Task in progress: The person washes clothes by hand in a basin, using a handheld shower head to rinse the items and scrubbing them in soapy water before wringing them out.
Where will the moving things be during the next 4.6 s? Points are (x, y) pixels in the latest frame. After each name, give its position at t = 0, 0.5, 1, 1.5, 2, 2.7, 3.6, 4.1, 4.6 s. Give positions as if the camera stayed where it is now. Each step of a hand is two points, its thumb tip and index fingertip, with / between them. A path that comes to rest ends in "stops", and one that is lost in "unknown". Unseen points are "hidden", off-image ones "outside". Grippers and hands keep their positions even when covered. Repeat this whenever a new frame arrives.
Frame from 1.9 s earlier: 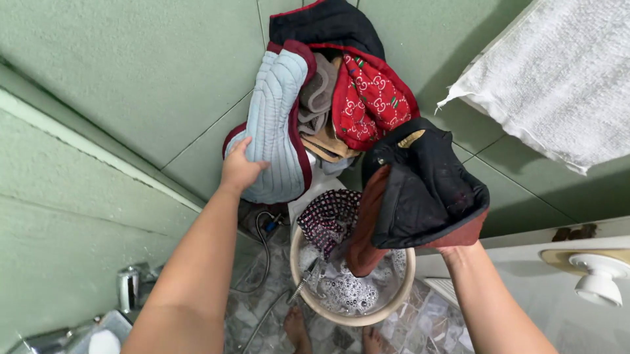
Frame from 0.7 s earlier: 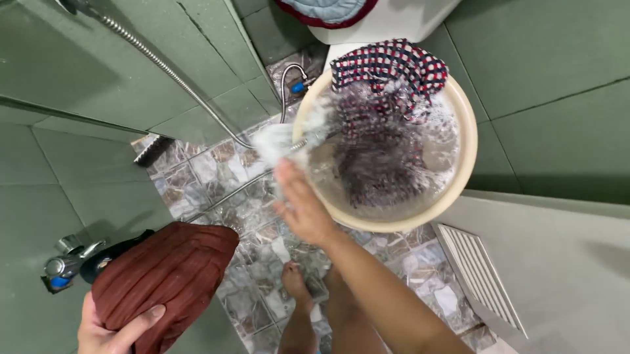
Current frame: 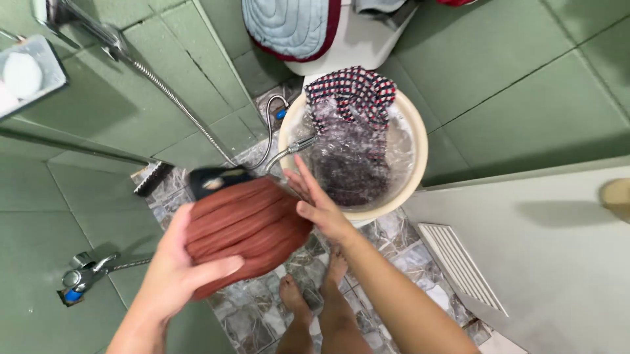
black and rust-brown quilted mat: (246, 228) (365, 174) (357, 206) (366, 156) (349, 170) (358, 164) (358, 212) (370, 166) (385, 174)
left hand: (237, 258)/(221, 202) (345, 173)/(345, 136) (336, 185)/(337, 160) (346, 182)/(334, 153) (360, 172)/(336, 136) (348, 148)/(344, 144) (328, 189)/(327, 166) (361, 191)/(360, 166) (367, 160)/(354, 133)
right hand: (295, 205)/(296, 165) (388, 162)/(392, 141) (348, 183)/(357, 165) (387, 141)/(392, 133) (368, 168)/(382, 147) (335, 170)/(346, 166) (353, 190)/(361, 179) (407, 152)/(409, 145) (440, 161)/(450, 159)

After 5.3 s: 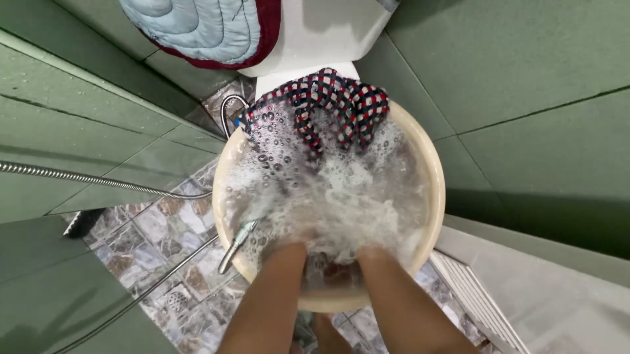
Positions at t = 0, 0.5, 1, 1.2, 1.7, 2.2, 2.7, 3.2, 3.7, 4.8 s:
black and rust-brown quilted mat: (333, 264) (347, 192) (336, 183) (329, 197) (332, 183) (342, 209) (332, 204) (378, 192) (372, 242) (356, 223)
left hand: (323, 204)/(312, 194) (308, 189)/(324, 185) (310, 219)/(317, 169) (313, 205)/(324, 184) (320, 185)/(323, 173) (332, 189)/(315, 187) (331, 200)/(321, 181) (283, 214)/(303, 220) (335, 200)/(334, 196) (337, 251)/(359, 207)
right hand: (338, 193)/(358, 182) (310, 212)/(329, 214) (342, 207)/(349, 179) (332, 199)/(341, 177) (320, 215)/(330, 212) (365, 173)/(383, 164) (335, 198)/(353, 182) (407, 199)/(436, 207) (413, 238)/(441, 241) (347, 252)/(357, 172)

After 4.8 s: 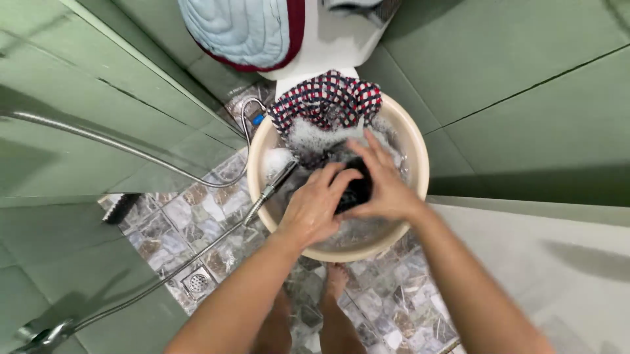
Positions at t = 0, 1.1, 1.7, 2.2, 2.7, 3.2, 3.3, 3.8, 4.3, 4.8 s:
black and rust-brown quilted mat: (352, 187) (339, 226) (381, 192) (518, 242) (340, 182) (352, 188) (359, 173) hidden hidden (121, 350)
left hand: (338, 212)/(354, 172) (322, 209)/(322, 188) (313, 187)/(315, 159) outside (333, 221)/(324, 178) (333, 191)/(327, 185) (314, 180)/(318, 178) unknown
right hand: (346, 212)/(352, 146) (337, 197)/(352, 178) (442, 167)/(457, 161) unknown

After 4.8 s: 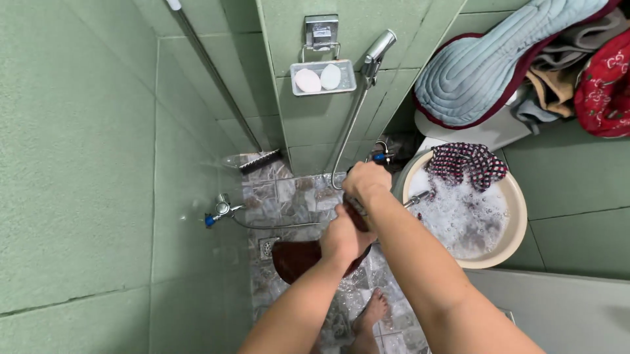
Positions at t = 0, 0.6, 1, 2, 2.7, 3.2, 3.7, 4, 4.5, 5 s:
black and rust-brown quilted mat: (330, 246) (354, 211) (361, 236) (339, 235) (365, 238) (334, 211) (349, 110) (398, 47) (393, 106) (428, 91)
left hand: (374, 233)/(343, 216) (327, 211)/(365, 225) (327, 229)/(375, 245) (362, 244)/(336, 232) (349, 245)/(375, 243) (352, 223)/(324, 197) (382, 111)/(325, 106) (478, 59)/(450, 58) (419, 82)/(412, 89) (319, 176)/(360, 191)
right hand: (341, 182)/(355, 176) (407, 190)/(343, 152) (388, 174)/(366, 179) (328, 197)/(341, 194) (406, 184)/(393, 177) (338, 173)/(348, 173) (361, 209)/(420, 150) (395, 130)/(416, 83) (389, 168)/(349, 133) (450, 159)/(419, 134)

